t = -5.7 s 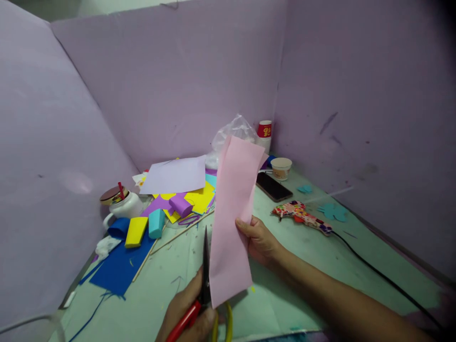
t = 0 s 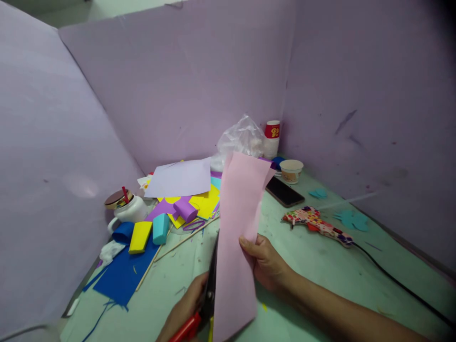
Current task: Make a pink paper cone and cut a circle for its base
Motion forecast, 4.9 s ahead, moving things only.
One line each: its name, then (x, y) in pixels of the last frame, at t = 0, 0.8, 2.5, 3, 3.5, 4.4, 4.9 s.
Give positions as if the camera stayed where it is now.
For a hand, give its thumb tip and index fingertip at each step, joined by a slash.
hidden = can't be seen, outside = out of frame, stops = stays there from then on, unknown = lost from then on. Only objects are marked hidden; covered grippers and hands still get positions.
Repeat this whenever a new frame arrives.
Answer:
scissors with red and yellow handles: (205, 306) (201, 306) hidden (205, 295) (206, 295) (209, 293) (211, 298)
left hand: (214, 307)/(215, 275) (225, 333)/(216, 314) unknown

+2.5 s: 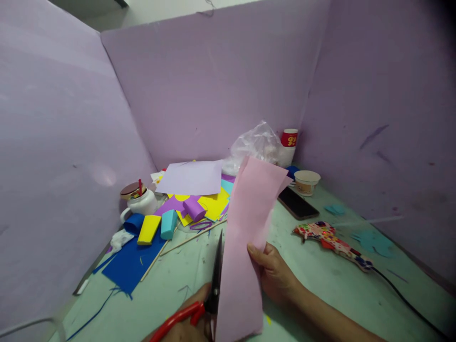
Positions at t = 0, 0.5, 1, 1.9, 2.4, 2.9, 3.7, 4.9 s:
scissors with red and yellow handles: hidden (208, 296) (210, 295) (215, 294) (217, 300) (219, 300) (178, 288) (164, 258)
pink paper strip for the cone: (246, 245) (243, 246) (244, 244) (245, 247) (246, 248) (249, 246) (258, 218) (267, 264)
right hand: (246, 247)/(238, 245) (244, 247)/(236, 247) (244, 246)/(238, 245) (245, 247)/(237, 244) (246, 247)/(237, 245) (247, 246)/(236, 245) (260, 223)/(259, 220) (272, 255)/(258, 235)

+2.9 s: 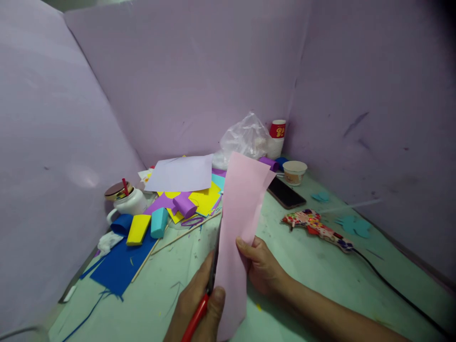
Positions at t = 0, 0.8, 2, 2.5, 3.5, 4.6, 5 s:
scissors with red and yellow handles: (207, 294) (167, 286) (155, 257) stops
pink paper strip for the cone: (237, 239) (247, 211) (256, 255) (249, 271) (247, 262) (244, 255) (242, 252)
spare pink paper strip: hidden hidden (176, 180) (183, 189) stops
left hand: (221, 278)/(216, 247) (176, 272)/(176, 246) (174, 186)/(166, 181) outside/(267, 310) (237, 318)/(246, 303) (241, 300)/(246, 299) (240, 290)/(247, 291)
right hand: (235, 239)/(226, 239) (249, 215)/(248, 212) (261, 246)/(248, 227) (256, 259)/(247, 243) (285, 338)/(270, 325) (265, 319)/(252, 303) (260, 295)/(252, 292)

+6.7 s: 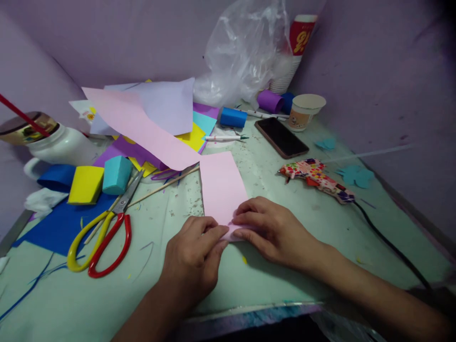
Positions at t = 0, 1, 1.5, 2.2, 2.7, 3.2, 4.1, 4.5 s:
pink paper strip for the cone: (224, 198) (241, 193) (249, 190) (234, 205) (230, 209) (225, 210) (226, 206) (226, 206)
right hand: (237, 231)/(232, 227) (301, 216)/(290, 216) (272, 212)/(260, 200) (298, 257)/(271, 231) (263, 238)/(259, 229) (259, 258)/(254, 228) (257, 251)/(249, 236) (253, 240)/(250, 248)

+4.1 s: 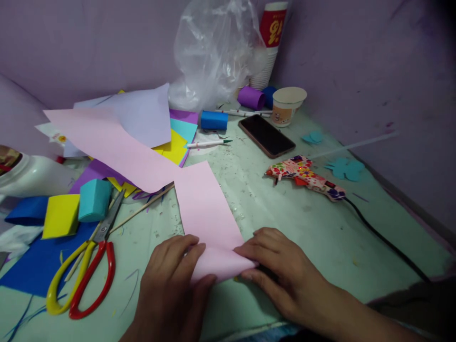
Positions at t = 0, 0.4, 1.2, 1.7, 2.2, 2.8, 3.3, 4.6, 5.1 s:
pink paper strip for the cone: (209, 223) (210, 222) (209, 217) (207, 214) (209, 211) (206, 211) (208, 205) (206, 202) (208, 199)
left hand: (204, 272)/(205, 250) (204, 244)/(202, 261) (207, 215)/(192, 241) (224, 275)/(238, 263) (231, 269)/(239, 250) (230, 273)/(239, 251) (217, 266)/(234, 244) (209, 256)/(231, 246) (208, 257)/(234, 245)
right hand: (244, 272)/(234, 256) (239, 259)/(239, 265) (235, 238)/(256, 250) (236, 236)/(256, 251) (239, 235)/(258, 247) (252, 236)/(245, 236) (249, 236)/(241, 233) (248, 236)/(230, 217) (242, 238)/(223, 233)

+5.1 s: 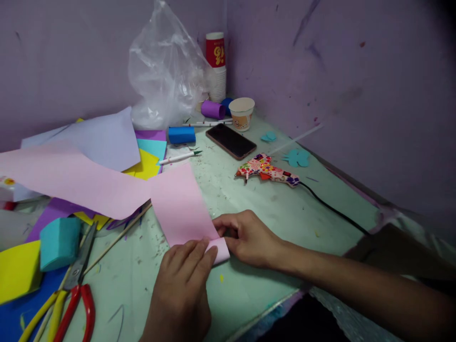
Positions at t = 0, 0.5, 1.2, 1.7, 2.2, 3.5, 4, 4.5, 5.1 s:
pink paper strip for the cone: (185, 212) (200, 200) (187, 224) (183, 237) (178, 245) (126, 258) (164, 246) (171, 246) (182, 248)
left hand: (193, 270)/(215, 250) (145, 249)/(140, 226) (165, 278)/(171, 287) (155, 272)/(142, 319) (143, 271)/(132, 311) (125, 232)/(125, 244) unknown
right hand: (223, 242)/(205, 241) (223, 235)/(217, 228) (214, 247)/(214, 241) (209, 278)/(215, 257) (202, 306)/(211, 292) (217, 272)/(209, 261) (205, 287)/(197, 274) (213, 283)/(213, 295) (213, 292)/(214, 294)

